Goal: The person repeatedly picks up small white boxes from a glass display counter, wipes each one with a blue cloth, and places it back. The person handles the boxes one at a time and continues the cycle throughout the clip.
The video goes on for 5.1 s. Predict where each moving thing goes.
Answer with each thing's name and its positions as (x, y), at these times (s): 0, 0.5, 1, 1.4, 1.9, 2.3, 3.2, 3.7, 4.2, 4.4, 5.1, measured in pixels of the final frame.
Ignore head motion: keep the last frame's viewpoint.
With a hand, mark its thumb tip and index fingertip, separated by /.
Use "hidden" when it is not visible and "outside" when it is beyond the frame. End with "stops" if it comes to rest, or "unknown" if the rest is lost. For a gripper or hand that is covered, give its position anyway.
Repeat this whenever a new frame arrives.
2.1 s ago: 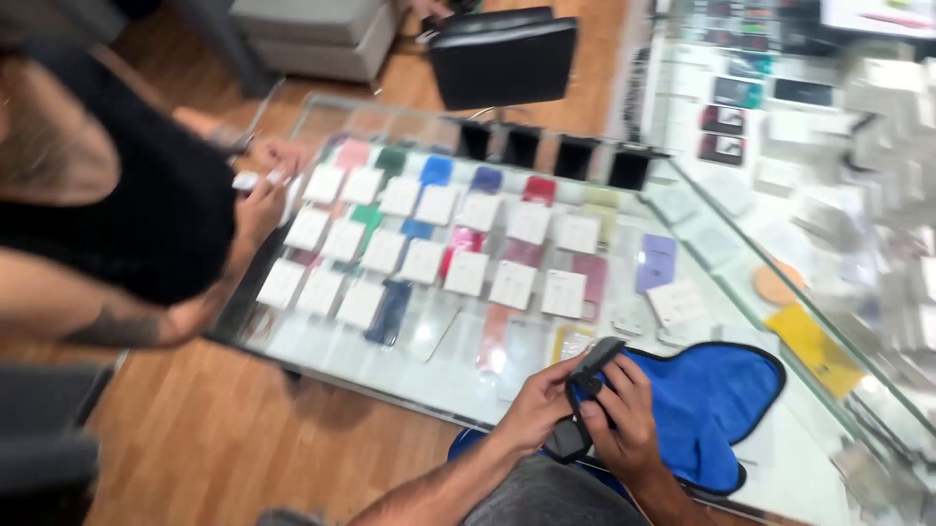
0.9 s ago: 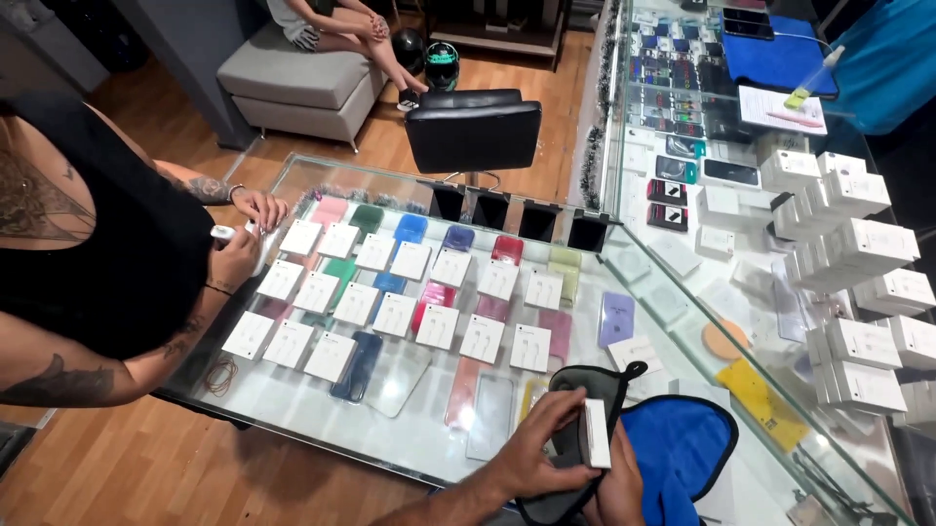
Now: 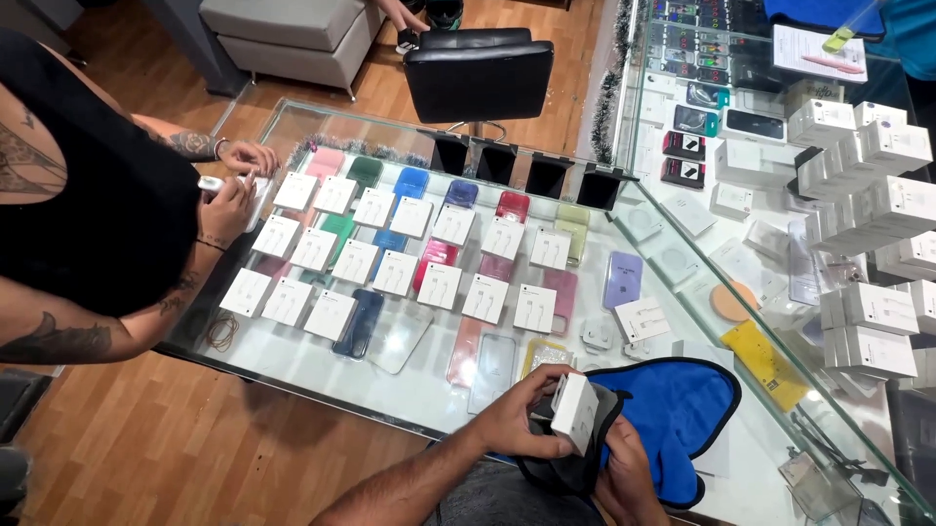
blue and grey cloth: (643, 424) (632, 416) (615, 419) (621, 417) (624, 417) (664, 411) (664, 410) (662, 397) (633, 403) (639, 398) (668, 397)
small white cable box: (575, 411) (562, 375) (443, 342) (389, 331) (384, 326) stops
small white cable box: (641, 319) (641, 319) (641, 319) (641, 319) (641, 319) (641, 319) (641, 313) (554, 361) (529, 357) (546, 377) (558, 398)
left hand: (566, 446)/(577, 373) (535, 397)/(521, 353) (453, 365)/(413, 326) (399, 349)/(367, 322) (403, 338)/(365, 315) (508, 376)/(502, 340) (576, 428)/(580, 401) (569, 389)/(548, 336) (500, 353)/(526, 330) (515, 366)/(548, 352) (532, 393)/(559, 378)
right hand: (593, 411)/(576, 393) (593, 403)/(612, 397) (557, 397)/(563, 387) (554, 404)/(558, 394) (551, 409)/(555, 393) (604, 411)/(609, 395) (630, 327)/(650, 300) (574, 377)/(565, 353) (617, 404)/(629, 406) (641, 396)/(643, 403) (601, 387)/(603, 383)

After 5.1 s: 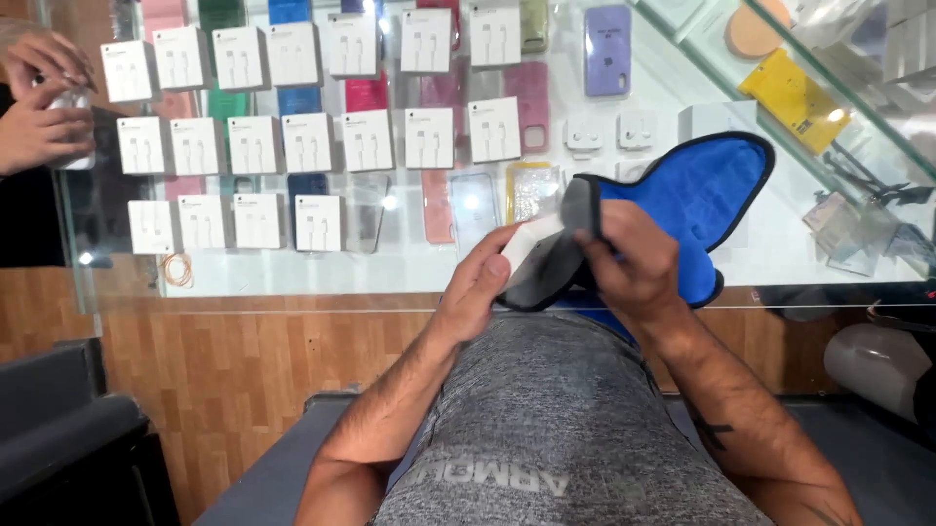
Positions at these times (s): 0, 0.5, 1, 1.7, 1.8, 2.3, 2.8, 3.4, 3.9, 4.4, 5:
blue and grey cloth: (658, 216) (655, 223) (666, 215) (654, 203) (659, 203) (647, 202) (641, 198) (616, 207) (599, 202) (605, 201) (622, 205)
small white cable box: (529, 245) (518, 199) (530, 239) (513, 200) (520, 199) (556, 217) (546, 206) (495, 225) (380, 222) stops
left hand: (493, 256)/(525, 224) (527, 232)/(506, 170) (541, 248)/(524, 180) (502, 229)/(485, 161) (525, 237)/(473, 157) (561, 261)/(520, 181) (513, 225)/(496, 189) (510, 264)/(458, 203) (403, 235)/(352, 213) (405, 230)/(350, 217) (569, 251)/(571, 212)
right hand: (574, 224)/(575, 218) (538, 277)/(540, 267) (534, 261)/(534, 246) (587, 239)/(561, 234) (594, 237)/(571, 228) (593, 221)/(576, 214) (573, 221)/(594, 220) (546, 261)/(552, 250) (600, 220)/(603, 226) (605, 223)/(607, 222) (698, 181)/(706, 165)

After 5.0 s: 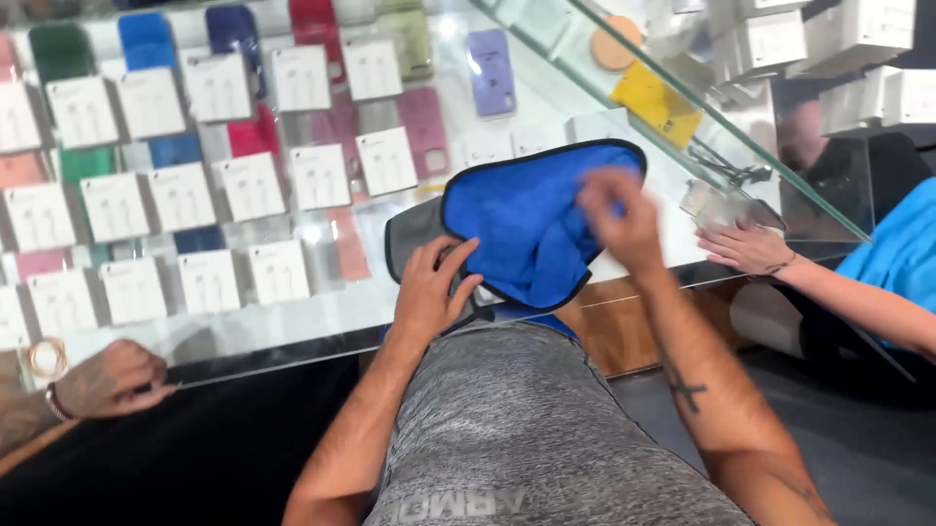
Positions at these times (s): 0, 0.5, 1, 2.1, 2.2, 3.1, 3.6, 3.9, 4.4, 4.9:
blue and grey cloth: (519, 226) (551, 222) (557, 219) (556, 225) (556, 220) (576, 220) (576, 216) (581, 216) (592, 225) (594, 236)
small white cable box: (769, 39) outside outside (395, 257) (408, 259) (476, 286) (473, 286) (474, 286) (482, 257) (482, 230)
left hand: (481, 275)/(476, 237) (511, 295)/(503, 234) (493, 268)/(488, 232) (382, 259)/(383, 219) (390, 258)/(403, 222) (464, 272)/(485, 250) (450, 270)/(479, 253) (459, 272)/(486, 255) (468, 255)/(465, 201) (461, 248)/(454, 201)
right hand: (584, 195)/(588, 180) (767, 12)/outside outside (503, 289)/(517, 281) (516, 280)/(525, 272) (511, 262)/(510, 253) (527, 255)/(520, 249) (514, 254)/(516, 251) (491, 294)/(494, 299) (479, 299)/(482, 304)

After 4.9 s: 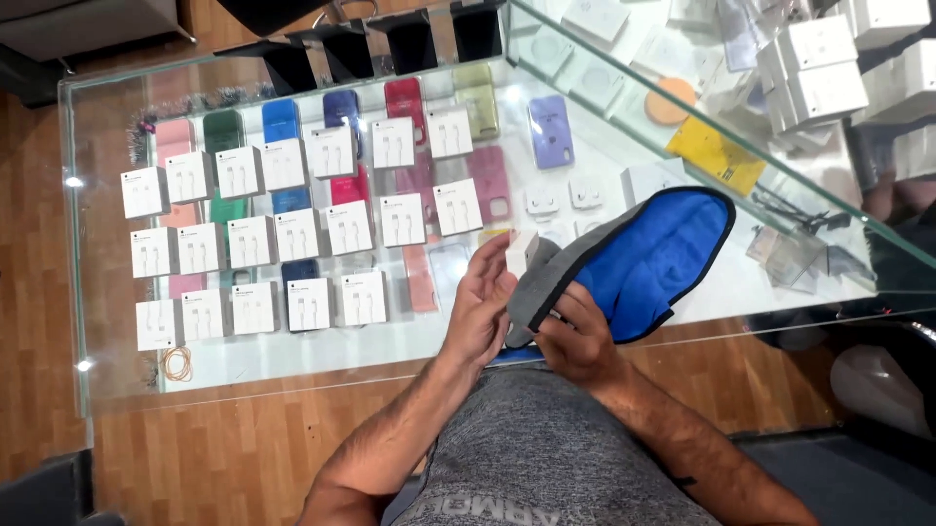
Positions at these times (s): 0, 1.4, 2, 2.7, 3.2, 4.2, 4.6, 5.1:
blue and grey cloth: (629, 266) (616, 275) (615, 272) (621, 269) (591, 295) (615, 264) (649, 274) (643, 268)
small white cable box: (526, 256) (524, 268) (525, 276) (489, 283) (472, 286) (424, 299) stops
left hand: (511, 275)/(507, 236) (548, 305)/(493, 254) (515, 302)/(487, 238) (502, 311)/(480, 268) (490, 308)/(452, 275) (534, 316)/(518, 277) (567, 303)/(565, 265) (526, 327)/(520, 307)
right hand: (525, 318)/(527, 323) (562, 284)/(547, 290) (564, 273)/(557, 268) (565, 300)/(570, 278) (599, 280)/(601, 273) (635, 279)/(629, 248) (815, 152)/(840, 132) (798, 112)/(837, 98)

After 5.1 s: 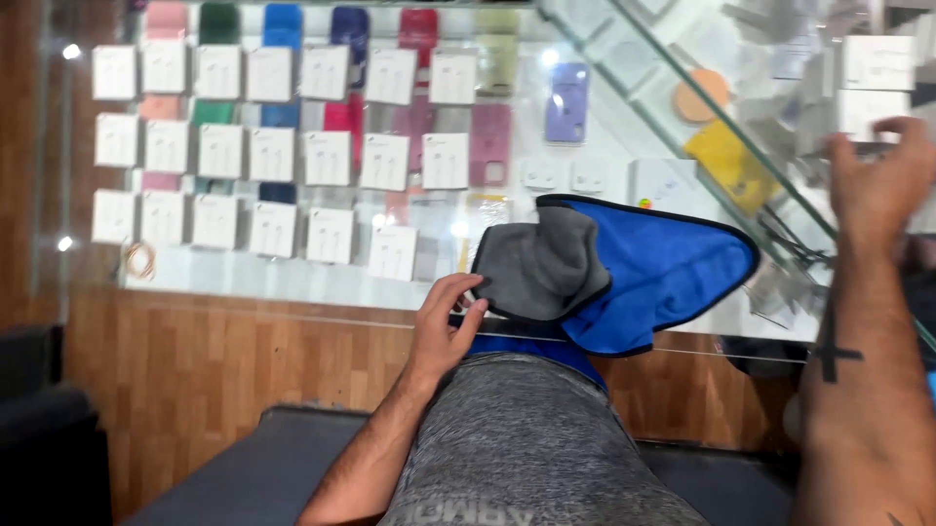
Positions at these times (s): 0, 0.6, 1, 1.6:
blue and grey cloth: (614, 270) (614, 270) (593, 263) (576, 274)
small white cable box: (873, 115) (503, 283) (425, 263) (451, 275)
left hand: (483, 303)/(481, 282) (515, 302)/(490, 262) (417, 276)/(426, 227) (429, 266)/(477, 244)
right hand: (831, 137)/(877, 130) (512, 314)/(516, 285) (601, 265)/(616, 262) (634, 279)/(689, 229)

